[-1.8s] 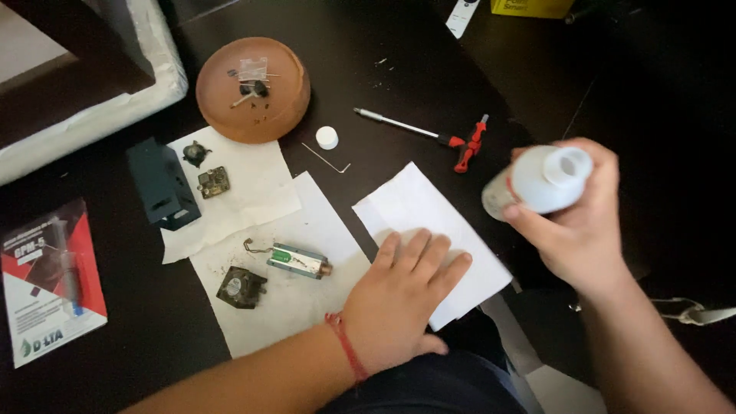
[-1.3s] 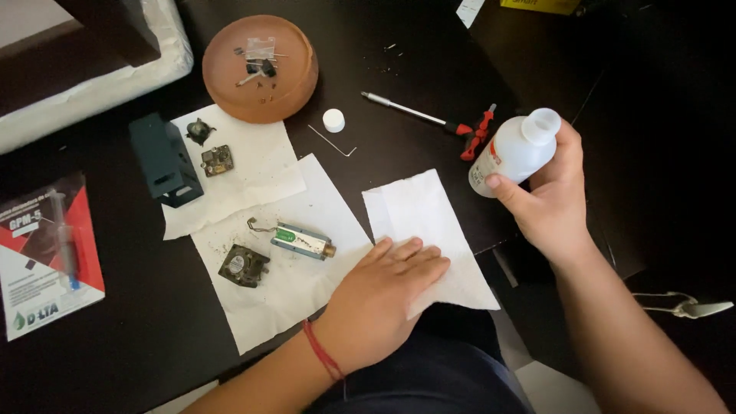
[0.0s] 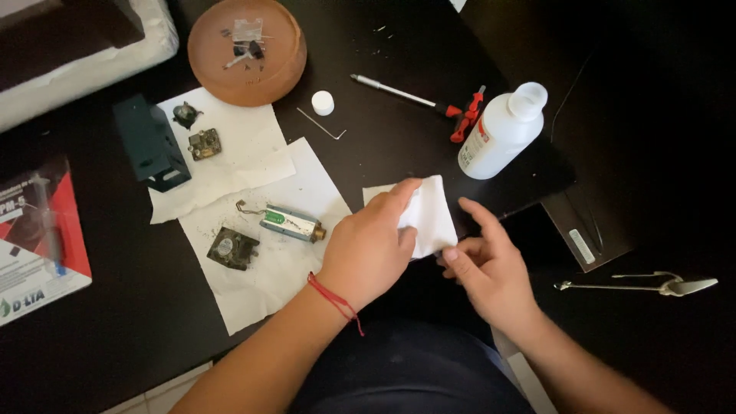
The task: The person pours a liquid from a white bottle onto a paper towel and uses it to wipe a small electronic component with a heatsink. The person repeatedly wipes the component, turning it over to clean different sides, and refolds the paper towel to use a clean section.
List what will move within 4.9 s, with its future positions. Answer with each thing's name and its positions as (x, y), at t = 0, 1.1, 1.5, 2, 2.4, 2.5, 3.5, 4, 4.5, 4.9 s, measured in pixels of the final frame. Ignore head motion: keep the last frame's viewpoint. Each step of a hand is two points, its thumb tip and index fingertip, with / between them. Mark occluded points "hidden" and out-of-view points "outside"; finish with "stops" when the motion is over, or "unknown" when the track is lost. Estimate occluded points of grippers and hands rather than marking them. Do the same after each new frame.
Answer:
white plastic bottle: (500, 133) (501, 135) (385, 184) (379, 206) (408, 213) (416, 216) (438, 219) (440, 220) (464, 169) (451, 122)
folded white paper towel: (421, 216) (358, 172) (307, 201) (290, 220) (324, 225) (334, 227) (355, 227) (360, 227) (352, 224) (343, 232)
left hand: (406, 231)/(416, 182) (333, 159)/(359, 156) (295, 212)/(318, 158) (278, 213)/(312, 185) (310, 216)/(344, 192) (319, 220)/(353, 197) (333, 219)/(369, 204) (337, 221)/(370, 203) (324, 217)/(365, 203) (332, 207)/(358, 223)
right hand: (445, 251)/(461, 203) (469, 157)/(525, 105) (394, 227)/(367, 153) (390, 242)/(363, 175) (422, 252)/(393, 180) (432, 251)/(398, 182) (465, 245)/(422, 184) (466, 246)/(422, 185) (448, 221)/(461, 135) (423, 149)/(465, 101)

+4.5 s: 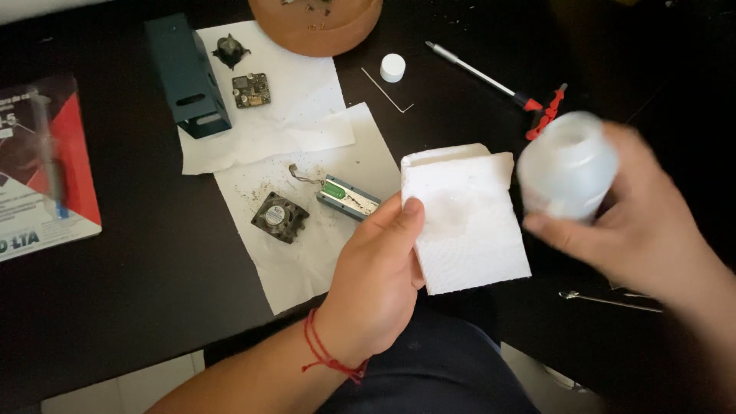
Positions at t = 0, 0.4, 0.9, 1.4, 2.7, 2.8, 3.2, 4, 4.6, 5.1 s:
white plastic bottle: (566, 173) (553, 116) (539, 117) stops
folded white paper towel: (463, 219) (464, 227) (443, 215) (495, 233) (347, 174) (349, 174) (347, 174) (385, 190) (413, 224) (392, 217)
electronic module with finned heatsink: (348, 200) (348, 200) hidden hidden (325, 187) (324, 187) (334, 194) (347, 197) (319, 175) (319, 175)
left hand: (412, 202)/(450, 192) (434, 193)/(451, 215) (433, 174)/(437, 193) (491, 203)/(513, 144) (328, 205)/(317, 188) (335, 207)/(313, 191) (338, 210)/(321, 189) (335, 206)/(327, 189) (324, 180)/(367, 137) (358, 206)/(347, 193)
right hand: (536, 226)/(570, 133) (510, 140)/(577, 96) (497, 142)/(563, 91) (511, 233)/(507, 210) (355, 216)/(328, 196) (357, 218)/(330, 200) (362, 213)/(336, 204) (417, 225)/(386, 221) (471, 188)/(443, 166) (447, 198)/(419, 182)

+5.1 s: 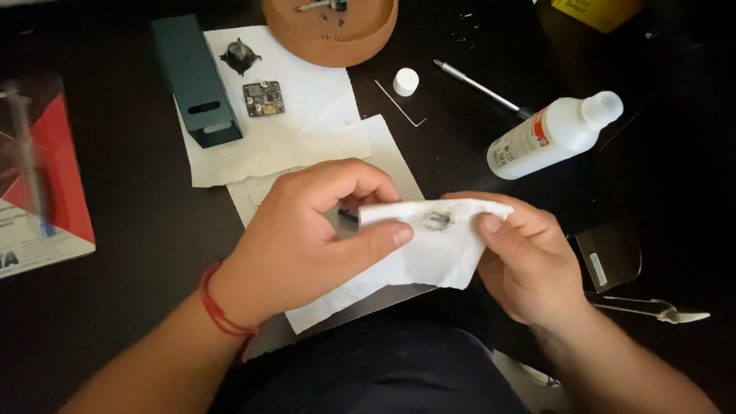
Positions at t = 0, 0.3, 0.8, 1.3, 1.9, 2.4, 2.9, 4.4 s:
folded white paper towel: (431, 239) (434, 245) (414, 250) (407, 244) (409, 257) (427, 253) (421, 263) (496, 178)
left hand: (404, 230)/(393, 216) (393, 220)/(364, 228) (385, 211)/(387, 199) (374, 203)/(391, 172) (376, 210)/(402, 211) (406, 236)/(413, 232) (383, 241)/(406, 238) (376, 196)/(394, 188)
right hand: (484, 219)/(449, 201) (475, 237)/(451, 200) (452, 255)/(433, 223) (479, 260)/(497, 172) (446, 259)/(442, 251) (460, 267)/(486, 225) (465, 249)/(457, 236) (453, 163)/(475, 155)

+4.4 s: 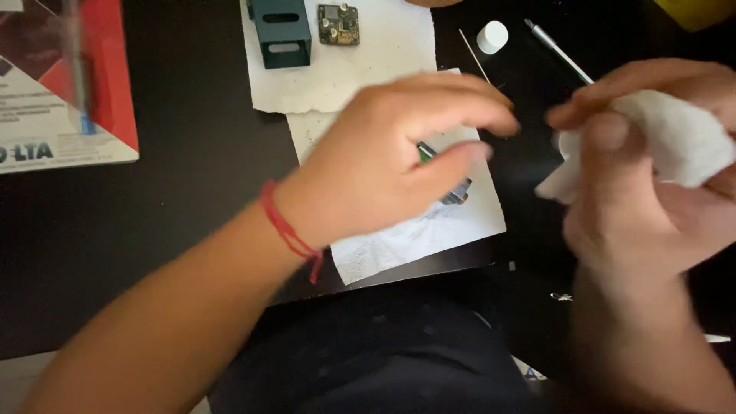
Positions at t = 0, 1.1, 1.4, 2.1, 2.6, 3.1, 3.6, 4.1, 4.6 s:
folded white paper towel: (650, 140) (548, 214) (559, 211) (572, 208) (532, 198) (553, 189) (557, 205) (578, 218) (575, 247)
electronic module with finned heatsink: (444, 174) (507, 177) (542, 177) (514, 169) (510, 149) (506, 142) (525, 153) (520, 156) (492, 138)
left hand: (485, 142)/(512, 136) (499, 209)/(519, 152) (538, 227)/(551, 147) (471, 187)/(515, 131) (461, 150)/(497, 109) (453, 146)/(488, 105) (463, 139)/(507, 107) (474, 148)/(511, 106) (460, 154)/(485, 111)
right hand: (607, 114)/(617, 114) (503, 224)/(539, 198) (529, 223)/(539, 185) (562, 197)/(581, 182) (544, 178)/(523, 176) (569, 179)/(546, 161) (573, 199)/(562, 174) (597, 206)/(573, 189) (618, 240)/(549, 210)

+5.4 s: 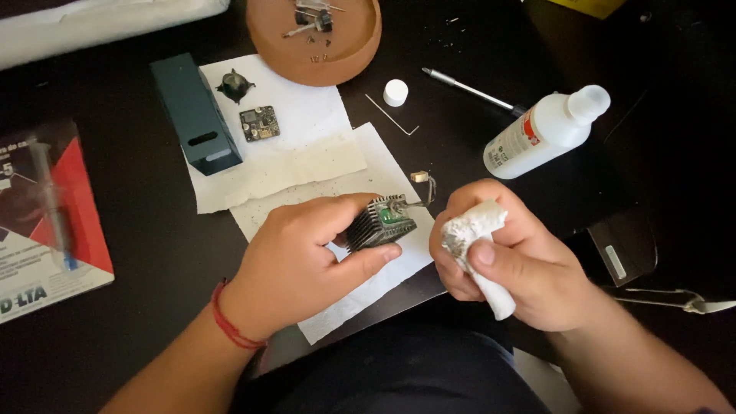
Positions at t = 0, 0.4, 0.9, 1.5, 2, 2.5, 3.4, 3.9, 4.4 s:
folded white paper towel: (477, 247) (488, 230) (443, 307) (484, 249) (453, 269) (445, 256) (457, 257) (423, 259) (485, 243)
electronic module with finned heatsink: (378, 223) (389, 238) (393, 246) (390, 245) (393, 246) (389, 249) (406, 245) (397, 251) (393, 245)
left hand: (392, 251)/(380, 209) (381, 256)/(399, 211) (370, 252)/(394, 218) (400, 280)/(395, 223) (400, 288)/(396, 224) (402, 274)/(398, 227) (375, 218)/(389, 229) (392, 267)/(385, 233) (396, 264)/(396, 217)
right hand: (474, 252)/(450, 227) (477, 236)/(472, 204) (448, 304)/(419, 290) (494, 259)/(495, 232) (484, 271)/(442, 255) (443, 246)/(428, 241) (438, 256)/(438, 260) (436, 260)/(417, 250) (469, 244)/(469, 236)

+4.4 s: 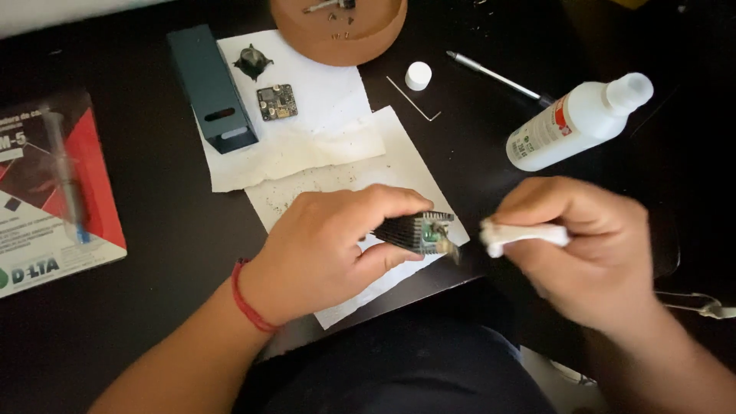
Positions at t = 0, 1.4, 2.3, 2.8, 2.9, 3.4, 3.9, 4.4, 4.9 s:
folded white paper towel: (515, 235) (553, 260) (505, 208) (494, 209) (503, 211) (442, 252) (444, 244) (438, 237) (455, 229)
electronic module with finned heatsink: (416, 232) (418, 244) (415, 233) (420, 245) (419, 247) (417, 228) (428, 227) (423, 225) (422, 223)
left hand: (418, 252)/(421, 203) (420, 266)/(429, 223) (421, 264)/(418, 203) (417, 259)/(429, 194) (406, 261)/(429, 204) (405, 249)/(423, 186) (374, 217)/(424, 184) (388, 209)/(418, 178) (361, 211)/(420, 182)
right hand: (497, 235)/(498, 227) (516, 305)/(512, 222) (483, 212)/(464, 188) (479, 190)/(453, 183) (490, 205)/(470, 191) (456, 252)/(439, 234) (469, 246)/(451, 241) (453, 250)/(450, 235) (473, 240)/(448, 232)

